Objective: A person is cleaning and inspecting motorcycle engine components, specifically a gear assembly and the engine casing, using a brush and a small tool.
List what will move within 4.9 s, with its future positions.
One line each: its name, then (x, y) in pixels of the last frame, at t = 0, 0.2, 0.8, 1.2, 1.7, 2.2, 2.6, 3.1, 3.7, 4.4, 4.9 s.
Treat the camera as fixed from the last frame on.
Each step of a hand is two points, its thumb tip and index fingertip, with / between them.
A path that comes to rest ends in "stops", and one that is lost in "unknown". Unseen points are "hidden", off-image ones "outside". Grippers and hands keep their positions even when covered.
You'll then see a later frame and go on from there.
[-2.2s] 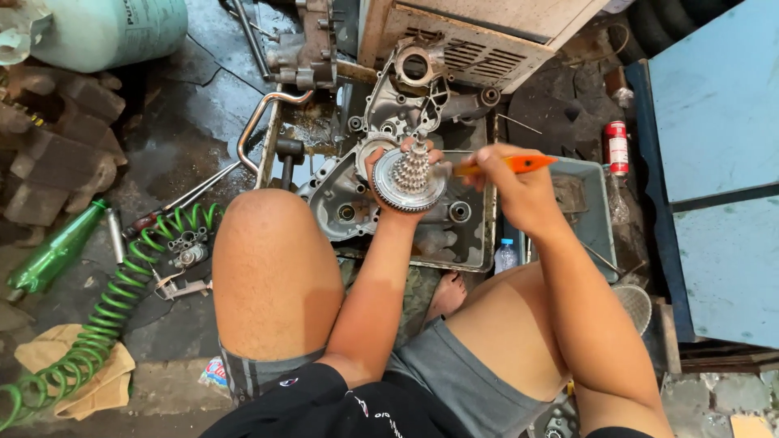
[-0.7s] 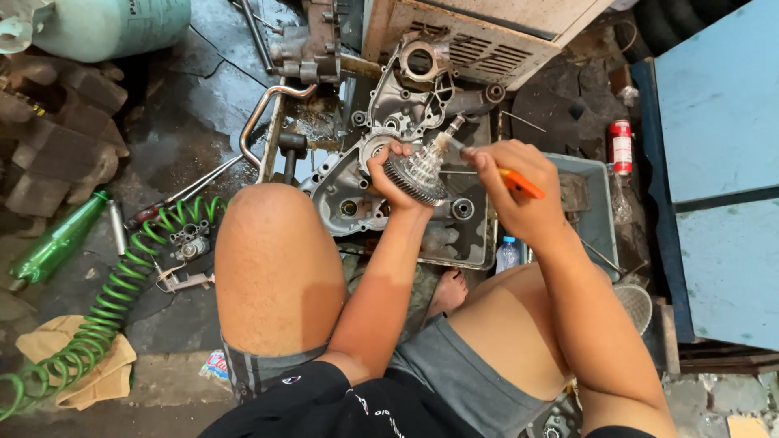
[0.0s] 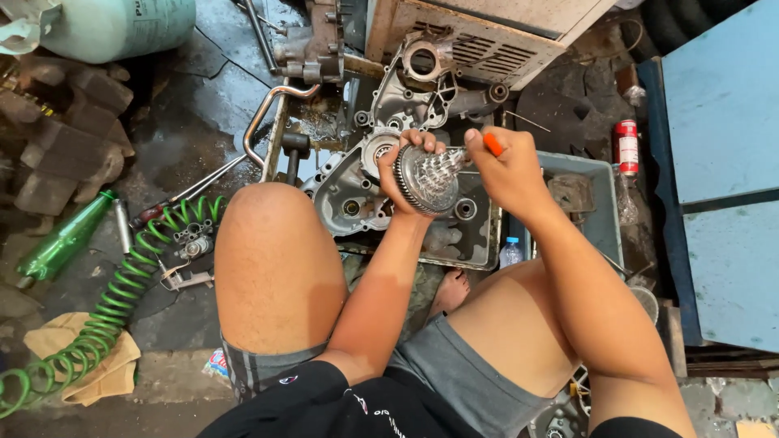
metal gear cluster shaft: (430, 176) (442, 176) (456, 167) (443, 194) (438, 176) (428, 170) (427, 171) (421, 171) (363, 170) (229, 188) (179, 191)
orange-handled paintbrush: (491, 145) (497, 149) (514, 145) (474, 175) (538, 148) (515, 176) (501, 189) (497, 187) (442, 99) (200, 146) (147, 155)
left hand: (397, 145)/(413, 143) (401, 137)/(443, 127) (402, 131)/(461, 129) (405, 143)/(454, 134) (409, 154)/(422, 164) (403, 148)/(413, 161) (403, 147)/(413, 158) (397, 145)/(409, 152) (329, 156)/(343, 149) (175, 184)/(185, 132) (123, 197)/(125, 148)
right hand: (471, 133)/(486, 166) (486, 130)/(503, 166) (507, 121)/(522, 157) (465, 150)/(486, 175) (552, 116)/(526, 144) (485, 167)/(476, 172) (478, 179)/(470, 200) (477, 176)/(470, 200) (473, 54)/(448, 76) (214, 120)/(216, 136) (183, 265)/(180, 256)

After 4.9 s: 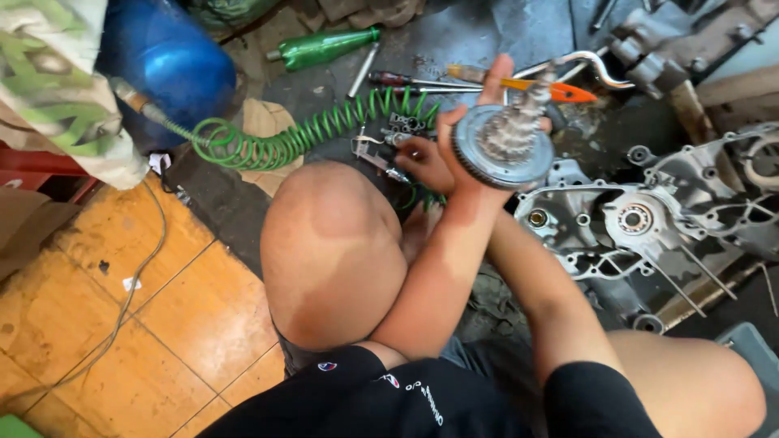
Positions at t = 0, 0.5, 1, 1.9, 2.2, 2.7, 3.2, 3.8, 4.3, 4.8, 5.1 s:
metal gear cluster shaft: (506, 139) (532, 134) (571, 144) (648, 222) (666, 234) (648, 223) (638, 218) (637, 222) (645, 226) (653, 228) (635, 217)
orange-handled paintbrush: (521, 85) (548, 80) (608, 114) (684, 230) (694, 238) (677, 225) (657, 220) (660, 222) (668, 224) stops
metal air blow gun on green coiled hose: hidden hidden hidden (719, 431) outside (686, 354) (671, 338) (678, 337) (671, 333) (692, 344) (670, 339)
left hand: (464, 105)/(507, 61) (486, 97)/(529, 51) (512, 109)/(555, 86) (635, 174)/(639, 191) (657, 191)/(663, 206) (646, 179)/(654, 192) (624, 182)/(626, 196) (633, 184)/(633, 197) (640, 189)/(641, 202) (651, 188)/(651, 203) (634, 185)/(639, 197)
right hand: (396, 159)/(397, 147) (371, 161)/(374, 140) (474, 185)/(498, 170) (736, 432)/(697, 392) outside (688, 341)/(644, 331) (679, 325)/(621, 327) (680, 321)/(641, 321) (675, 318)/(638, 317) (700, 330)/(660, 320) (678, 326)/(638, 321)

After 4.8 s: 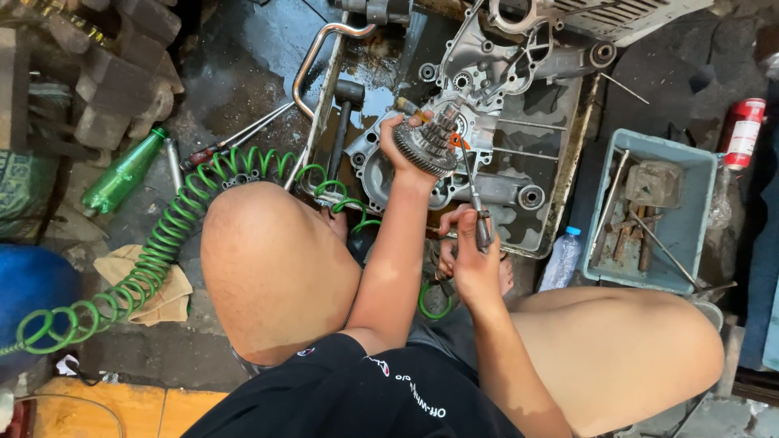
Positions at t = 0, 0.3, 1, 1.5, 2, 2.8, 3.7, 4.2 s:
metal air blow gun on green coiled hose: (481, 221) (472, 227) (469, 230) (463, 231) (487, 227) (483, 224) (471, 228) (462, 233)
right hand: (474, 208)/(453, 219) (466, 214)/(446, 229) (462, 217)/(443, 235) (451, 216)/(436, 240) (479, 216)/(459, 228) (469, 206)/(451, 236) (456, 213)/(439, 241) (447, 217)/(433, 246)

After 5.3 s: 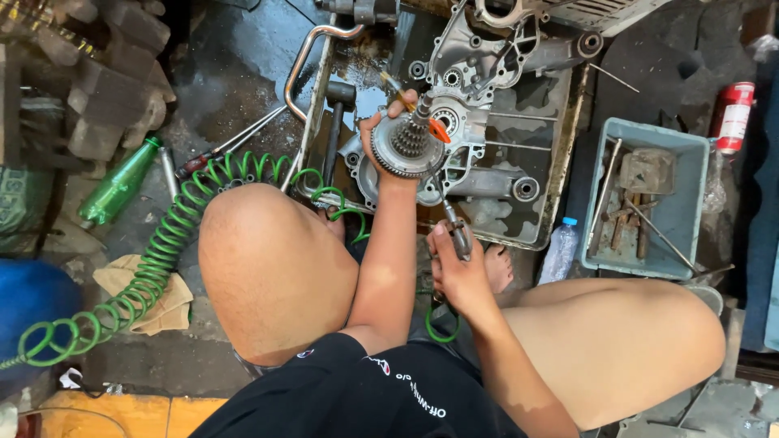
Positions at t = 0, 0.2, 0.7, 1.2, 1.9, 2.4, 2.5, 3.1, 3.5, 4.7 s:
orange-handled paintbrush: (417, 112) (410, 108) (404, 107) (404, 109) (405, 109) (409, 108) (407, 108) (441, 97) (436, 101) (427, 102)
metal air blow gun on green coiled hose: (456, 230) (449, 238) (437, 242) (438, 243) (441, 243) (453, 238) (452, 236) (475, 219) (455, 233) (498, 220)
left hand: (379, 115)/(391, 116) (371, 115)/(383, 115) (366, 116)/(378, 116) (367, 117)/(379, 117) (371, 115)/(381, 116) (371, 116)/(386, 116) (367, 115)/(379, 116) (386, 113)/(414, 89) (387, 116)/(416, 86) (382, 119)/(404, 89)
right hand: (439, 221)/(428, 248) (431, 227)/(423, 252) (420, 235)/(413, 256) (422, 237)/(415, 257) (422, 233)/(414, 254) (434, 229)/(426, 252) (433, 229)/(428, 252) (452, 213)/(449, 232) (435, 219)/(425, 244) (473, 202)/(463, 216)

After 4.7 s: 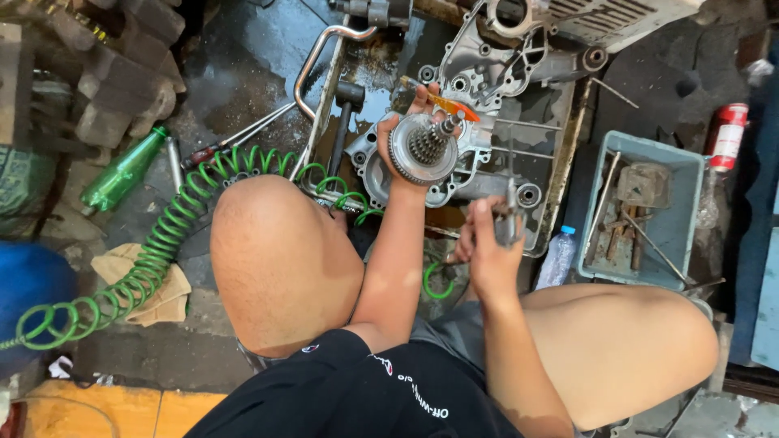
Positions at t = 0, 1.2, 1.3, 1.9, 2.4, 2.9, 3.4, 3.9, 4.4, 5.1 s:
metal gear cluster shaft: (426, 146) (402, 150) (406, 148) (386, 134) (371, 142) (393, 134) (392, 120) (417, 119) (421, 118) (425, 122)
orange-handled paintbrush: (442, 102) (409, 102) (413, 103) (385, 88) (369, 89) (379, 95) (385, 83) (419, 87) (428, 88) (435, 86)
metal air blow gun on green coiled hose: (510, 218) (486, 122) (487, 119) (488, 139) (464, 129) (481, 116) (499, 190) (450, 212) (454, 204) (436, 206)
left hand: (397, 117)/(420, 89) (372, 111)/(435, 115) (380, 112)/(435, 106) (346, 129)/(378, 69) (337, 133)/(363, 71) (329, 102)/(401, 83) (357, 119)/(375, 70) (381, 113)/(406, 74) (384, 108)/(413, 75) (387, 108)/(424, 69)
right hand: (486, 199)/(475, 213) (439, 111)/(447, 122) (443, 114)/(448, 115) (485, 131)/(469, 121) (414, 123)/(445, 116) (438, 102)/(465, 100) (498, 172)/(471, 169) (435, 196)/(415, 211) (442, 190)/(427, 206) (418, 191)/(412, 220)

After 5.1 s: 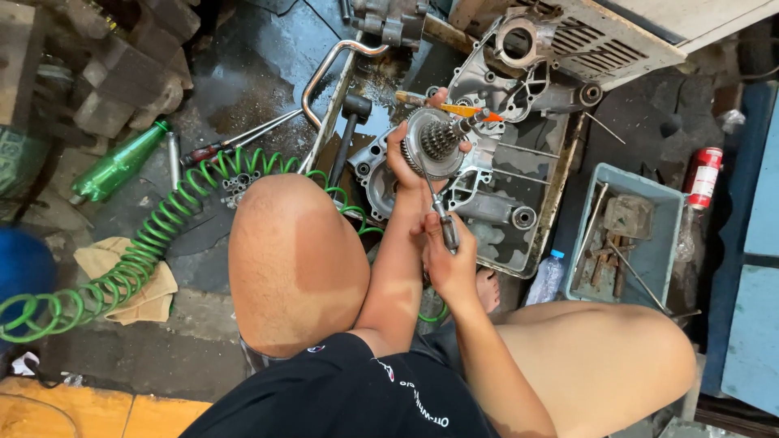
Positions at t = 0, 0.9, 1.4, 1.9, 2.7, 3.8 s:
metal gear cluster shaft: (437, 141) (435, 149) (423, 141) (424, 143) (256, 184) (460, 187)
orange-handled paintbrush: (449, 108) (478, 118) (452, 113) (447, 116) (257, 119) (488, 143)
metal air blow gun on green coiled hose: (446, 224) (492, 217) (465, 234) (461, 237) hidden hidden
left hand: (401, 125)/(440, 92) (397, 128)/(449, 97) (389, 127)/(423, 102) (393, 128)/(423, 104) (201, 197)/(221, 121) (427, 164)/(474, 129)
right hand: (430, 208)/(421, 236) (478, 195)/(457, 227) (452, 219)/(431, 243) (445, 223)/(426, 249) (353, 171)/(341, 188) (528, 134)/(501, 129)

